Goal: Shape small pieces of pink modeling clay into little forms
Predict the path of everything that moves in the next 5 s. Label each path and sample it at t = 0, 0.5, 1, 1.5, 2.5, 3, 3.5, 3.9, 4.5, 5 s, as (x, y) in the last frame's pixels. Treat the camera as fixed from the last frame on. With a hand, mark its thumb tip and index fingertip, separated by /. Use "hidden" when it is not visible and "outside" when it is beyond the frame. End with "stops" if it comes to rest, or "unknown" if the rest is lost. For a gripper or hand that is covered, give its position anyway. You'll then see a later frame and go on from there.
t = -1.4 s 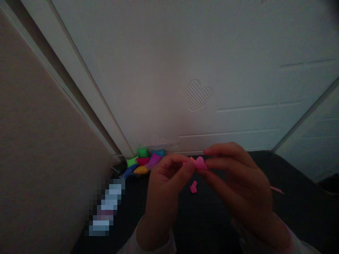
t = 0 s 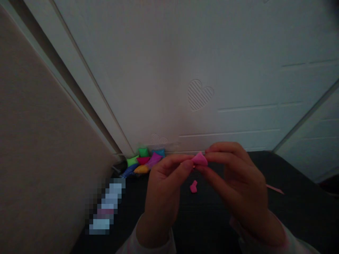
pink clay piece with a tapered tip: (200, 159) (200, 159) (199, 160) (199, 160) (202, 160) (201, 160) (201, 159) (203, 159) (207, 157) (210, 155)
left hand: (194, 159)/(194, 157) (192, 166)/(198, 156) (189, 165)/(194, 160) (190, 164)/(191, 165) (192, 165)/(196, 161) (195, 165)/(198, 164) (194, 165)/(199, 161) (196, 163)/(198, 162) (196, 167)/(198, 163) (196, 167)/(198, 165)
right hand: (198, 166)/(199, 162) (199, 165)/(198, 162) (197, 167)/(197, 163) (198, 167)/(199, 165) (201, 168)/(201, 164) (201, 168)/(199, 164) (201, 169)/(200, 165) (202, 168)/(201, 165) (205, 167)/(204, 162) (206, 164)/(206, 160)

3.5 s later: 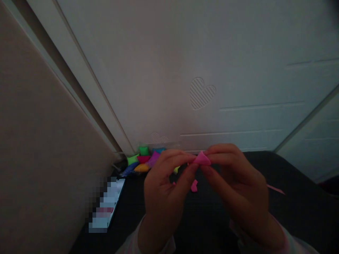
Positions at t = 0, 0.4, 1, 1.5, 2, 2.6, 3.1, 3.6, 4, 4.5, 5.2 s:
pink clay piece with a tapered tip: (202, 159) (204, 159) (208, 156) (211, 155) (210, 154) (205, 156) (201, 156) (200, 157) (199, 157) (199, 158) (201, 154)
left hand: (195, 164)/(200, 161) (197, 163)/(199, 161) (197, 166)/(199, 162) (196, 167)/(199, 164) (191, 166)/(192, 159) (188, 163)/(191, 160) (189, 165)/(194, 158) (189, 164)/(194, 157) (189, 164)/(194, 159) (189, 163)/(190, 158) (192, 163)/(195, 156)
right hand: (202, 168)/(201, 165) (203, 168)/(202, 164) (206, 166)/(205, 162) (207, 164)/(207, 160) (206, 161)/(206, 160) (201, 167)/(201, 161) (199, 166)/(196, 160) (198, 167)/(197, 161) (200, 169)/(197, 161) (200, 169)/(198, 162) (202, 164)/(200, 159)

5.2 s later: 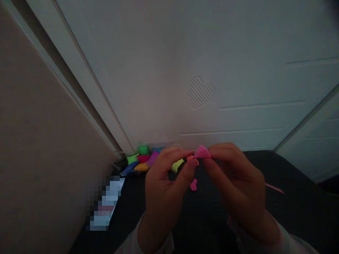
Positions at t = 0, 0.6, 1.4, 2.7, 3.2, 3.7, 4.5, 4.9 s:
pink clay piece with a tapered tip: (202, 153) (200, 157) (202, 156) (207, 154) (205, 154) (199, 158) (199, 162) (200, 162)
left hand: (192, 161)/(195, 154) (196, 162)/(197, 159) (197, 161)/(195, 158) (201, 171)/(202, 163) (197, 167)/(201, 151) (195, 167)/(201, 156) (197, 170)/(200, 161) (201, 174)/(205, 163)
right hand: (203, 163)/(200, 158) (201, 168)/(196, 161) (201, 166)/(200, 160) (207, 163)/(204, 159) (208, 153)/(202, 160) (200, 160)/(197, 163) (199, 164)/(196, 166) (204, 160)/(202, 173)

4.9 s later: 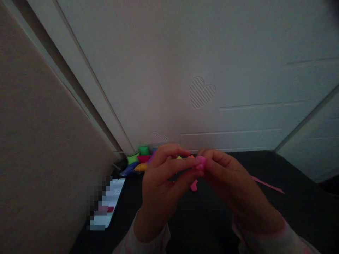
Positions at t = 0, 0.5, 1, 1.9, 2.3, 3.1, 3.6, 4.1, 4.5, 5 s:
pink clay piece with a tapered tip: (200, 162) (198, 164) (196, 160) (196, 160) (197, 159) (197, 162) (197, 162) (194, 154) (170, 172) (170, 168)
left hand: (201, 174)/(205, 163) (197, 170)/(200, 162) (194, 167)/(197, 160) (194, 163)/(192, 160) (195, 166)/(194, 157) (197, 166)/(194, 159) (196, 165)/(191, 160) (174, 148)/(181, 139) (152, 146)/(174, 138) (150, 148)/(166, 135)
right hand: (205, 160)/(202, 173) (201, 157)/(199, 169) (197, 162)/(195, 166) (196, 169)/(197, 165) (200, 159)/(195, 167) (203, 159)/(196, 168) (201, 158)/(195, 162) (198, 153)/(193, 162) (171, 171)/(171, 186) (175, 166)/(177, 172)

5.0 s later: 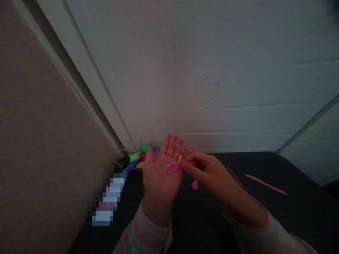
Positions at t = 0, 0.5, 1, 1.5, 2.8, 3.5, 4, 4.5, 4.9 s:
pink clay piece with a tapered tip: (173, 167) (178, 167) (208, 157) (204, 158) (205, 160) (204, 161) (205, 162) (196, 154) (196, 155)
left hand: (153, 145)/(169, 134) (155, 144)/(173, 133) (197, 157)/(192, 145) (199, 160)/(205, 158) (195, 161)/(201, 158) (195, 163)/(202, 157) (195, 164)/(203, 160) (186, 158)/(192, 157) (190, 160)/(194, 156)
right hand: (178, 165)/(180, 171) (176, 169)/(174, 166) (209, 151)/(205, 155) (206, 154)/(204, 152) (206, 153)/(203, 156) (207, 158)/(199, 153) (209, 159)/(203, 157) (209, 154)/(204, 155) (198, 164)/(197, 158)

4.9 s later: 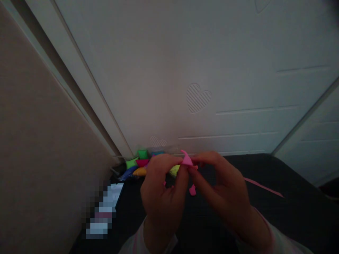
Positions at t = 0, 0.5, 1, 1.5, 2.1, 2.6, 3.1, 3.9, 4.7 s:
pink clay piece with a tapered tip: (187, 160) (189, 163) (201, 169) (202, 175) (202, 180) (199, 184) (195, 177) (190, 166) (189, 170)
left hand: (182, 166)/(184, 162) (182, 168)/(187, 168) (185, 173)/(194, 164) (200, 174)/(196, 164) (199, 175)/(196, 173) (196, 175)/(195, 173) (190, 169)/(190, 169) (181, 159)/(186, 161) (183, 164)/(179, 146)
right hand: (189, 170)/(187, 164) (193, 174)/(192, 169) (202, 173)/(204, 165) (201, 174)/(203, 172) (205, 176)/(206, 169) (203, 177)/(200, 181) (203, 176)/(204, 177) (202, 171)/(201, 162) (201, 174)/(197, 172)

